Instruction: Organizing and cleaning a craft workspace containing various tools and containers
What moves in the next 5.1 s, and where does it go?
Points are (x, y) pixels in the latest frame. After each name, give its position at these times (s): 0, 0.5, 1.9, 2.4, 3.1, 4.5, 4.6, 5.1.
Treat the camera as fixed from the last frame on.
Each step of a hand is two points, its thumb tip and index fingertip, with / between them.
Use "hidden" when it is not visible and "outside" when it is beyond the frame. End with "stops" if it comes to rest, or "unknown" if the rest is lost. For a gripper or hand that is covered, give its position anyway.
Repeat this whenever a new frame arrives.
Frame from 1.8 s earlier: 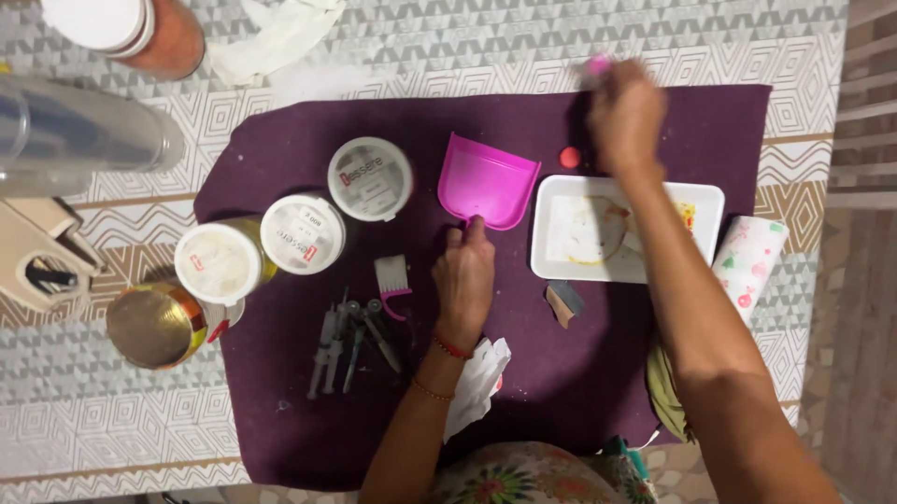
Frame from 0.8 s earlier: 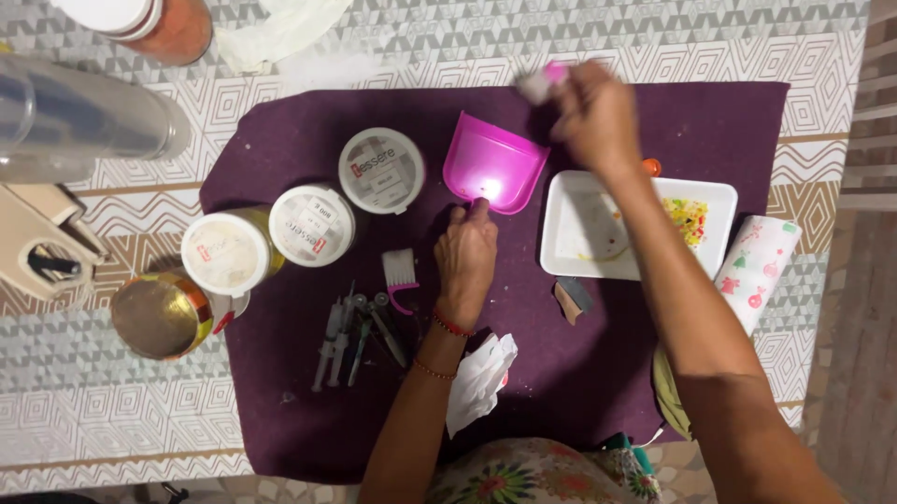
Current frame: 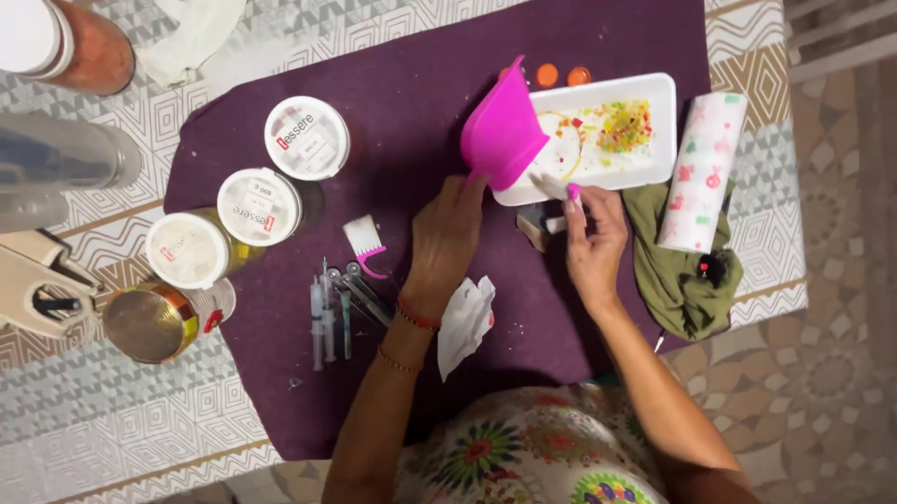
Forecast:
pink dustpan: (502, 133) (570, 126) (521, 167) (558, 181) (431, 209) stops
small pink brush with white bristles: (561, 189) (589, 155) (628, 159) (584, 205) (446, 218) hidden hidden hidden
red bottle cap: (508, 82) (508, 82) (508, 82) (508, 82) (508, 82) (443, 196) (433, 204) hidden
orange bottle cap: (547, 76) (547, 76) (547, 76) (547, 76) (547, 76) (455, 166) (435, 204) hidden
dark orange bottle cap: (577, 77) (577, 77) (577, 77) (577, 77) (577, 77) (466, 166) hidden hidden
left hand: (473, 200)/(485, 179) (519, 172)/(532, 174) (506, 223)/(490, 207) (552, 265)/(541, 227) (470, 293)/(435, 263) (431, 187)/(437, 176) (421, 195)/(431, 186) (414, 214)/(427, 207)
right hand: (571, 203)/(572, 189) (593, 171)/(595, 166) (633, 172)/(658, 166) (592, 212)/(610, 204) (461, 226)/(465, 212) (458, 173)/(449, 144) (444, 219)/(428, 198) (426, 238)/(396, 210)

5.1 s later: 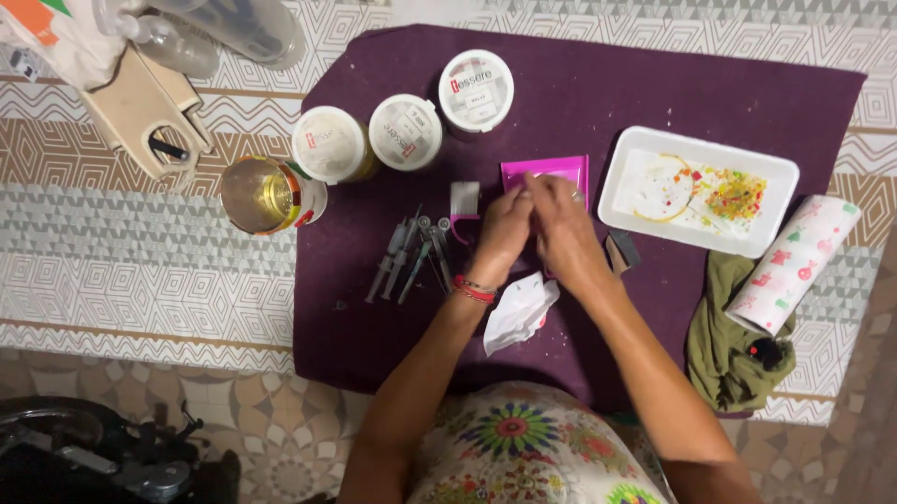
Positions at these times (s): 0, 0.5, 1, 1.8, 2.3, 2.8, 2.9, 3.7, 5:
white-lidded jar of dark red pieces: (475, 92) (497, 80) outside outside stops
white-lidded jar of dark gray pieces: (405, 133) (405, 133) (405, 133) (415, 133) outside (470, 0) (470, 2) (471, 16) (471, 16)
open gold tin can: (266, 195) (266, 195) (266, 195) (266, 195) (266, 195) (266, 195) (266, 195) (266, 195) (655, 26)
left hand: (525, 190)/(534, 189) (500, 113)/(523, 31) outside (440, 171)/(425, 87) (505, 24)/outside (465, 86)/(429, 23) (426, 143)/(349, 67) unknown
right hand: (537, 212)/(523, 177) (538, 187)/(529, 166) (616, 82)/(603, 65) (608, 30)/(605, 31) (644, 186)/(652, 187) (554, 158)/(564, 161) (540, 162)/(555, 164) (560, 182)/(563, 179) (626, 81)/(626, 90)

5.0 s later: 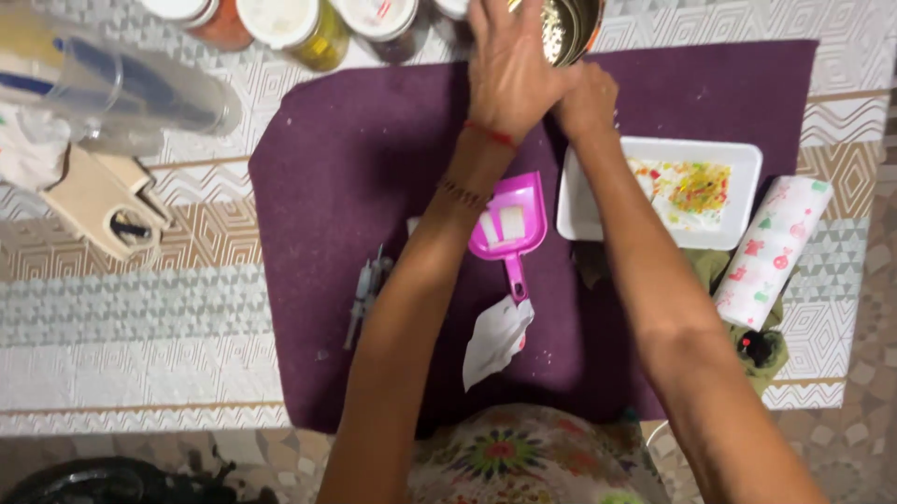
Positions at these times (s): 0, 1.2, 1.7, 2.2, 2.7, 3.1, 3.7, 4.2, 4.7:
pink dustpan: (509, 218) (508, 206) (519, 263) (516, 338) stops
open gold tin can: (563, 25) (542, 58) stops
purple cloth: (544, 259) (506, 261) (495, 291) (543, 284) (505, 279) (488, 298) (496, 299) (512, 292) (520, 303)
white tray with colorful scraps: (662, 193) (662, 193) (662, 193) (662, 193) (625, 249) (636, 252) (592, 156) (605, 152) (596, 149)
left hand: (581, 67)/outside (375, 178)/(378, 172) (399, 257)/(401, 215) (585, 139)/(589, 118) (593, 165)/(610, 126) (611, 294)/(635, 281) (543, 274)/(554, 265) (521, 175)/(502, 139) (513, 171)/(494, 137)
right hand: (564, 74)/(569, 83) (511, 279)/(518, 264) (532, 331)/(539, 311) (624, 255)/(626, 264) (624, 290)/(628, 308) (644, 304)/(647, 320) (583, 201)/(581, 209) (600, 226)/(633, 207) (610, 270)/(617, 256)

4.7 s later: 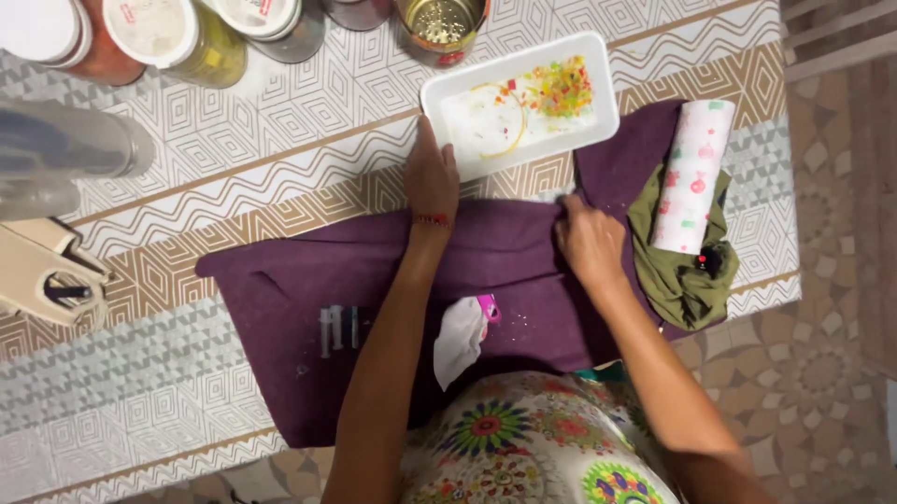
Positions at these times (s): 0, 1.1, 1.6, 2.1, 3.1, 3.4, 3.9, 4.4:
purple cloth: (484, 273) (469, 272) (469, 272) (469, 272) (428, 308) (489, 297) stops
white tray with colorful scraps: (520, 106) (552, 115) stops
red bottle cap: hidden hidden (508, 169) (498, 184) (406, 159) stops
orange bottle cap: hidden (480, 202) hidden hidden (416, 190) stops
bunch of syringes and thin tools: (335, 329) (335, 329) (335, 329) (335, 329) (335, 329) (332, 310) (346, 292) (347, 307)
wheeled metal nippers: (362, 302) (362, 302) (362, 302) (362, 302) (362, 302) (362, 302) (341, 315) (348, 318)
left hand: (449, 146)/(422, 116) (436, 79)/(432, 84) (450, 93)/(448, 105) (481, 145)/(482, 147) (279, 264)/(266, 249) (372, 310)/(307, 297) (367, 303)/(338, 293) (363, 325)/(344, 314)
right hand: (561, 221)/(565, 206) (488, 223)/(463, 204) (496, 174)/(492, 152) (484, 190)/(484, 170) (398, 283)/(387, 259) (429, 235)/(425, 229) (379, 318)/(375, 277) (387, 327)/(390, 300)

